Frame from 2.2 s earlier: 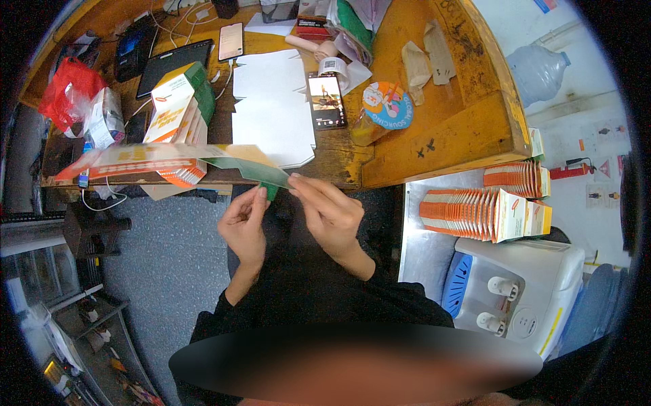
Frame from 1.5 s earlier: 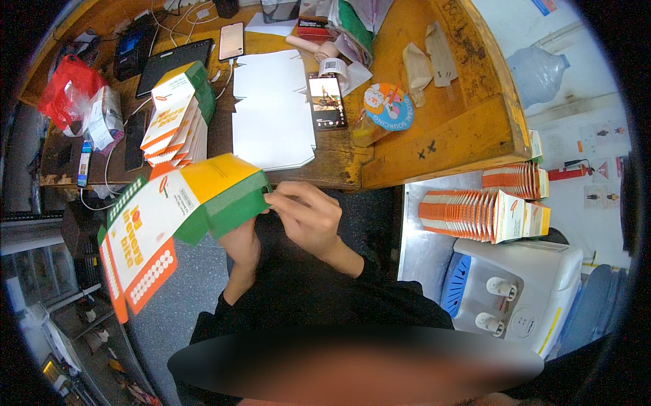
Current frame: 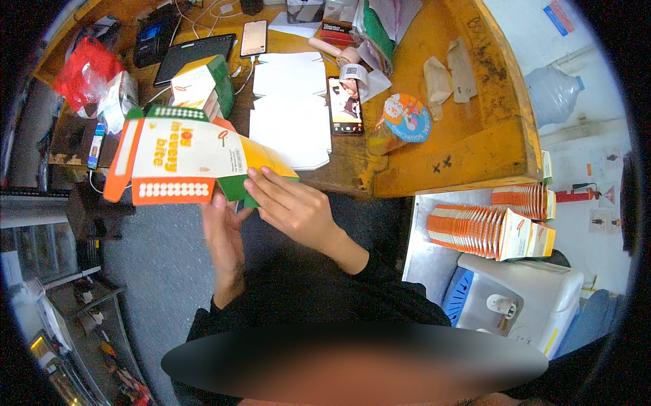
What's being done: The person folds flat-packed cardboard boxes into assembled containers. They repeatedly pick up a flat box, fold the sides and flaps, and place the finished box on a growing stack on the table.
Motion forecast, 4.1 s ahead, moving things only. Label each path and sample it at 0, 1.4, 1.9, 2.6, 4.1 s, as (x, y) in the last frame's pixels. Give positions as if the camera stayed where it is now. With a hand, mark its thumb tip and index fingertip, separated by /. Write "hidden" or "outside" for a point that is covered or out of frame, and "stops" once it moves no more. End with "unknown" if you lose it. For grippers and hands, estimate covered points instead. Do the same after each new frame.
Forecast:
printed cardboard food box: (209, 157) (175, 206) (261, 206) (243, 178) (218, 220)
left hand: (225, 196)/(218, 172) (234, 205)/(223, 191) (242, 195)/(249, 177) (283, 215)/(275, 181) (233, 199)/(214, 194)
right hand: (262, 207)/(251, 180) (293, 194)/(279, 186) (290, 173)/(289, 154) (279, 179)/(278, 163) (322, 121)/(337, 103)

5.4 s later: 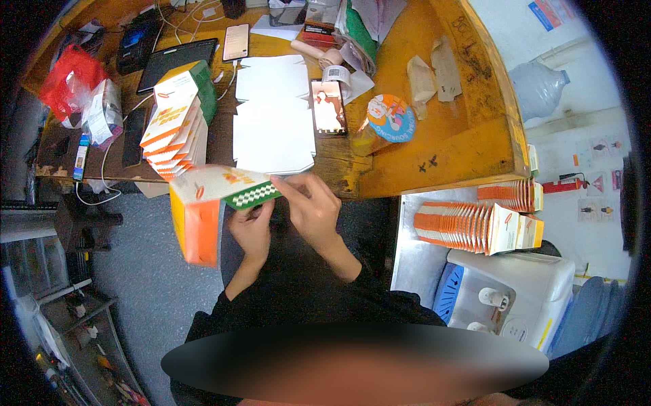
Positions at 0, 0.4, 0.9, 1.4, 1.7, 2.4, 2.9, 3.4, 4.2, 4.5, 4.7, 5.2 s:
printed cardboard food box: (209, 198) (205, 217) (197, 213) (200, 217) (169, 200) (232, 205) (234, 181) (230, 208) (227, 216) (221, 216) (216, 216) (217, 179)
left hand: (267, 198)/(262, 192) (239, 210)/(232, 203) (245, 203)/(239, 195) (258, 209)/(248, 191) (209, 214)/(192, 203) (167, 229)/(196, 194) (246, 211)/(231, 199) (242, 209)/(240, 208) (239, 216)/(235, 213) (237, 215)/(227, 206) (235, 215)/(216, 200) (239, 218)/(223, 203)
right hand: (290, 192)/(276, 176) (283, 194)/(273, 187) (277, 198)/(265, 191) (270, 196)/(257, 184) (293, 167)/(292, 154) (272, 213)/(265, 199) (279, 194)/(275, 187) (262, 205)/(260, 196) (258, 219)/(253, 215) (256, 227)/(249, 220) (263, 222)/(255, 217) (244, 223)/(240, 220)

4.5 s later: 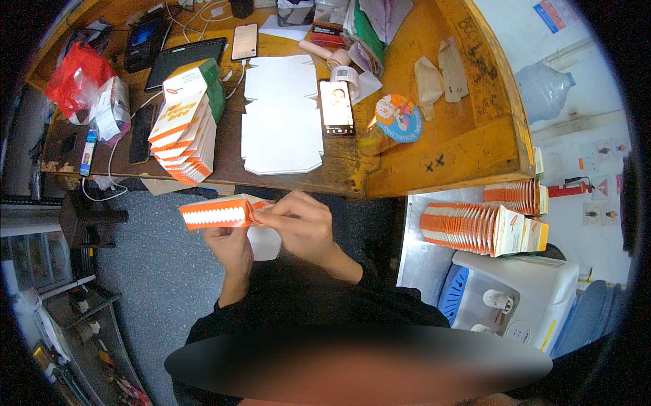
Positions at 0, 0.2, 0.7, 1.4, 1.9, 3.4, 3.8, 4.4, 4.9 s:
printed cardboard food box: (229, 213) (224, 212) (226, 175) (251, 188) (265, 210) (252, 206) (266, 236) (283, 242) (279, 225)
left hand: (245, 212)/(235, 203) (242, 212)/(224, 197) (247, 215)/(230, 200) (240, 209)/(245, 206) (233, 212)/(243, 218) (231, 223)/(231, 220) (261, 220)/(262, 202) (225, 204)/(251, 191) (241, 199)/(247, 189)
right hand: (264, 224)/(257, 217) (271, 219)/(263, 214) (252, 220)/(248, 217) (256, 219)/(251, 166) (315, 128)/(334, 113) (303, 191)/(298, 171) (271, 218)/(265, 188) (288, 193)/(279, 187) (287, 197)/(286, 194)

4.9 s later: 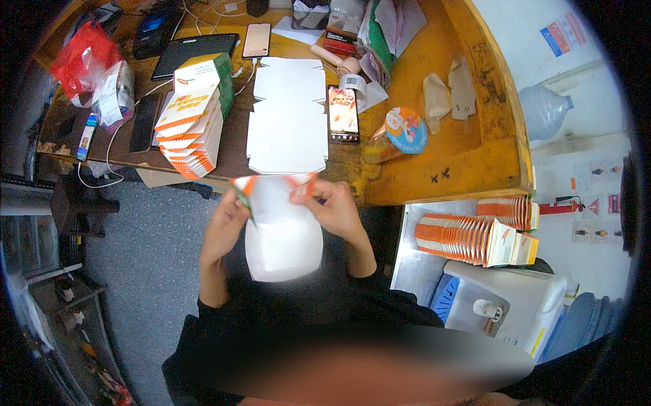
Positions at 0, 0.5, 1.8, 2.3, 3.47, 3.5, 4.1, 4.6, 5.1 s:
printed cardboard food box: (282, 225) (272, 201) (190, 76) (198, 105) (199, 103) (199, 102) (203, 93) stops
printed cardboard food box: (288, 114) (288, 114) (288, 114) (288, 114) (289, 119) (289, 118) (266, 161) (151, 217) (223, 151)
left hand: (246, 197)/(252, 188) (236, 212)/(225, 194) (162, 81)/(171, 87) (201, 123)/(172, 116) (192, 119)/(182, 116) (191, 117)/(182, 113) (249, 191)/(251, 166) (88, 260)/(86, 231) (182, 205)/(172, 184)
right hand: (292, 198)/(291, 195) (292, 212)/(291, 192) (204, 80)/(205, 48) (210, 117)/(201, 75) (271, 175)/(269, 155) (272, 173)/(270, 155) (312, 206)/(312, 198) (334, 150)/(344, 133) (251, 228)/(253, 180)

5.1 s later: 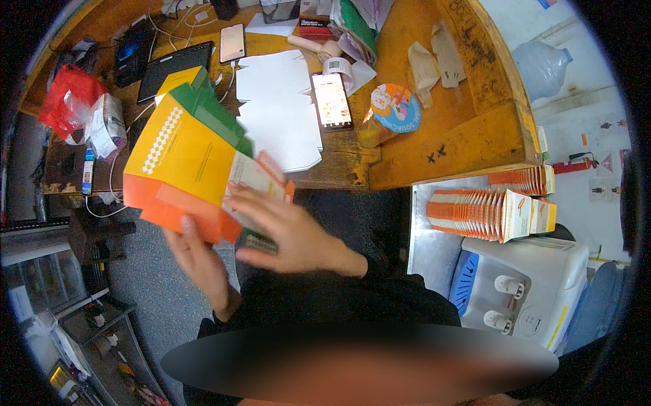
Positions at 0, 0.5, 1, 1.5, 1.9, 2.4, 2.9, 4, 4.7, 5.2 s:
printed cardboard food box: (203, 167) (261, 173) (274, 163) (271, 186) (278, 178) (238, 189) (227, 204) (247, 185) (243, 210) (235, 199)
left hand: (178, 225)/(168, 205) (292, 243)/(275, 191) (284, 202)/(279, 186) (267, 198)/(263, 188) (276, 200)/(273, 191) (271, 201)/(267, 195) (264, 203)/(247, 192) (239, 206)/(224, 187) (246, 216)/(246, 213) (224, 260)/(215, 245)
right hand: (249, 236)/(241, 188) (278, 197)/(279, 183) (310, 153)/(305, 163) (285, 146)/(288, 138) (309, 188)/(295, 173) (288, 195)/(282, 186) (281, 210)/(267, 202) (278, 208)/(261, 190) (268, 214)/(259, 204) (326, 205)/(320, 205)

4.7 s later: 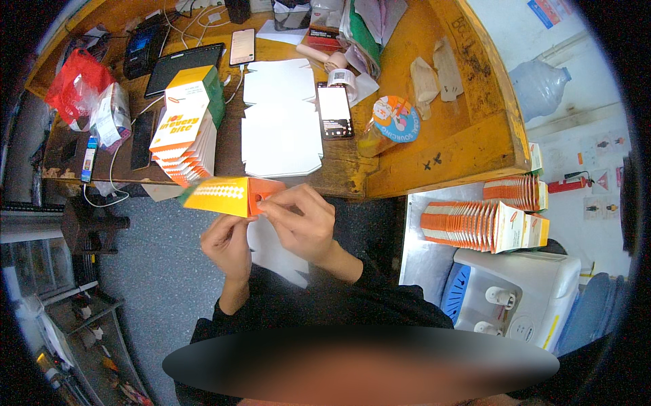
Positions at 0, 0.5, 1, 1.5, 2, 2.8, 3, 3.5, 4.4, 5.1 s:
printed cardboard food box: (244, 206) (239, 193) (257, 176) (234, 173) (182, 188) (178, 213) (176, 195) (181, 214) (184, 232) (190, 237)
left hand: (245, 214)/(246, 211) (222, 253)/(214, 238) (278, 267)/(289, 262) (232, 213)/(246, 197) (240, 208)/(237, 199) (220, 217)/(209, 212) (206, 217)/(183, 214) (229, 227)/(202, 203) (207, 221)/(190, 215) (202, 226)/(194, 219)
right hand: (268, 212)/(261, 201) (326, 206)/(320, 206) (339, 120)/(336, 111) (298, 174)/(299, 175) (263, 193)/(259, 183) (244, 226)/(232, 218) (259, 204)/(242, 198) (241, 214)/(227, 188) (241, 218)/(235, 209) (234, 233)/(225, 219)

